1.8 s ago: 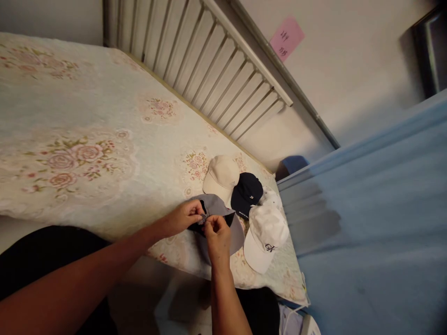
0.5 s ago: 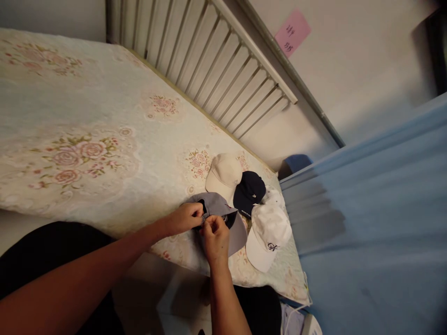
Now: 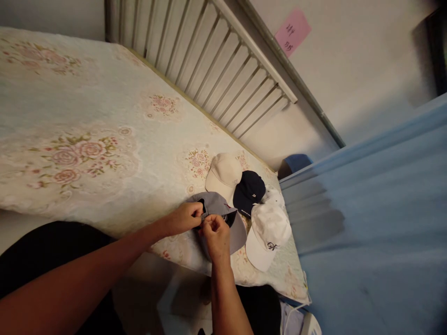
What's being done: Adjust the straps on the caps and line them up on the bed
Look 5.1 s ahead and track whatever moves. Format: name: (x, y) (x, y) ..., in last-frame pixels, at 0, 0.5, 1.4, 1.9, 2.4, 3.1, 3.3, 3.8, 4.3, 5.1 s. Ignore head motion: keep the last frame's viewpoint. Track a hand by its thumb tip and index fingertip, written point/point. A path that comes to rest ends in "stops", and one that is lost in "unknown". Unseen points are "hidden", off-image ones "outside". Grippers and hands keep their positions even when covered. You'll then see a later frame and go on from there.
left hand: (198, 219)/(195, 219) (199, 219)/(197, 219) (201, 219)/(197, 220) (201, 221)/(201, 219) (202, 226)/(205, 220) (203, 224)/(205, 219) (203, 224)/(204, 218) (202, 226)/(205, 222) (200, 228)/(205, 223) (203, 224)/(204, 221)
right hand: (205, 222)/(205, 222) (209, 223)/(206, 225) (209, 223)/(205, 226) (209, 225)/(206, 227) (212, 225)/(209, 227) (210, 224)/(207, 226) (210, 223)/(208, 225) (209, 225)/(208, 229) (218, 222)/(216, 224) (208, 221)/(208, 227)

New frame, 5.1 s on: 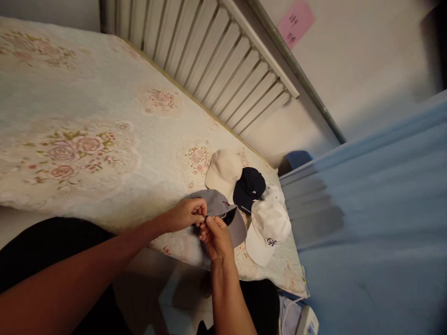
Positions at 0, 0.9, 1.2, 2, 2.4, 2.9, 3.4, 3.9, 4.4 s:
gray baseball cap: (217, 217) (217, 215) (218, 213) (217, 212) (216, 211) (217, 212) (220, 218) (247, 222) (253, 221)
left hand: (203, 220)/(204, 217) (204, 214)/(207, 215) (202, 201)/(203, 201) (204, 210)/(202, 188) (192, 205)/(197, 187) (192, 203)/(195, 185) (199, 207)/(203, 197) (219, 203)/(227, 188) (230, 205)/(231, 196)
right hand: (208, 217)/(208, 224) (216, 212)/(216, 220) (216, 214)/(214, 220) (218, 206)/(214, 205) (218, 202)/(214, 202) (221, 201)/(219, 201) (243, 206)/(242, 205) (284, 217)/(283, 213) (291, 217)/(286, 213)

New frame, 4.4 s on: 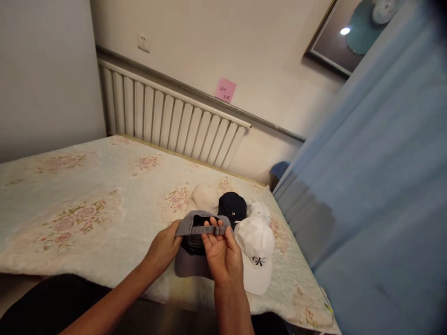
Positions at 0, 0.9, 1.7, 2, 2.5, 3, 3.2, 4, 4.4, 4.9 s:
left hand: (182, 230)/(187, 223) (183, 218)/(190, 208) (185, 231)/(192, 218) (187, 226)/(196, 217) (183, 226)/(192, 216) (186, 229)/(192, 218) (185, 229)/(191, 219) (183, 229)/(190, 217) (184, 231)/(190, 218) (187, 233)/(194, 222)
right hand: (228, 225)/(221, 223) (224, 232)/(219, 226) (225, 231)/(217, 223) (224, 234)/(217, 226) (228, 234)/(220, 227) (227, 233)/(218, 226) (228, 233)/(220, 227) (226, 234)/(217, 227) (225, 234)/(217, 227) (222, 238)/(217, 228)

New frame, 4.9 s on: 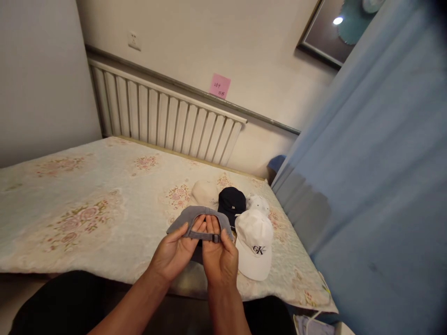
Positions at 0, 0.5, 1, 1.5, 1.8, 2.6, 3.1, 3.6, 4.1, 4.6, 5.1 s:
gray baseball cap: (199, 226) (200, 226) (201, 227) (198, 226) (198, 226) (199, 228) (201, 229) (198, 239) (200, 243) (194, 233) (196, 235)
left hand: (189, 225)/(195, 215) (190, 224)/(194, 213) (192, 226)/(196, 216) (188, 225)/(193, 214) (189, 225)/(194, 214) (181, 222)/(188, 209) (193, 220)/(199, 210) (201, 225)/(208, 226) (189, 224)/(198, 220) (183, 222)/(186, 211) (185, 225)/(192, 215)
right hand: (223, 227)/(217, 219) (220, 229)/(217, 220) (223, 227)/(218, 219) (224, 225)/(219, 219) (219, 225)/(216, 219) (226, 224)/(220, 219) (222, 229)/(219, 219) (214, 230)/(215, 225) (212, 234)/(213, 232) (220, 233)/(222, 224) (220, 232)/(218, 223)

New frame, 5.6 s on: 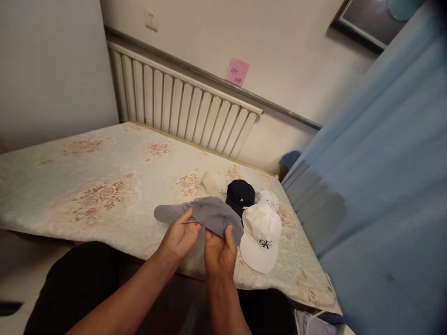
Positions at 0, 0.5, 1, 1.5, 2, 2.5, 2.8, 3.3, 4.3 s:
gray baseball cap: (205, 216) (208, 217) (208, 217) (207, 222) (206, 235) (206, 236) (206, 237) (200, 217) (194, 220)
left hand: (195, 209)/(200, 199) (189, 210)/(196, 200) (193, 214)/(199, 199) (168, 208)/(193, 204) (186, 214)/(201, 212) (193, 217)/(203, 214) (195, 216)/(207, 215) (195, 214)/(199, 208) (193, 215)/(195, 207)
right hand: (231, 223)/(230, 211) (229, 222)/(231, 211) (227, 221)/(226, 216) (235, 224)/(232, 217) (238, 225)/(231, 218) (235, 226)/(226, 220) (234, 226)/(224, 220) (242, 233)/(224, 224) (219, 237)/(221, 230)

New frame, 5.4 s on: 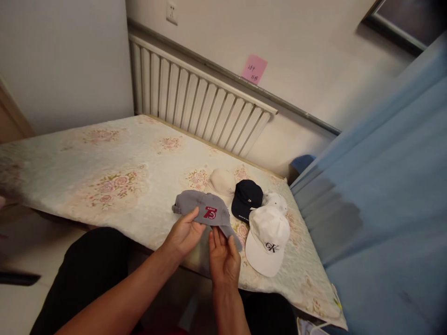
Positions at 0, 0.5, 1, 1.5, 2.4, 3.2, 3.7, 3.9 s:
gray baseball cap: (206, 213) (214, 219) (219, 218) (218, 220) (221, 223) (228, 223) (219, 214) (219, 216)
left hand: (199, 207)/(203, 197) (203, 213)/(207, 202) (198, 209)/(205, 198) (206, 214)/(212, 205) (214, 223)/(213, 217) (197, 215)/(207, 210) (192, 200)/(200, 194) (196, 202)/(201, 197)
right hand: (231, 234)/(227, 227) (228, 223)/(226, 215) (233, 226)/(233, 218) (231, 224)/(230, 213) (224, 225)/(225, 215) (241, 224)/(245, 217) (241, 215)/(243, 210) (242, 220)/(244, 213)

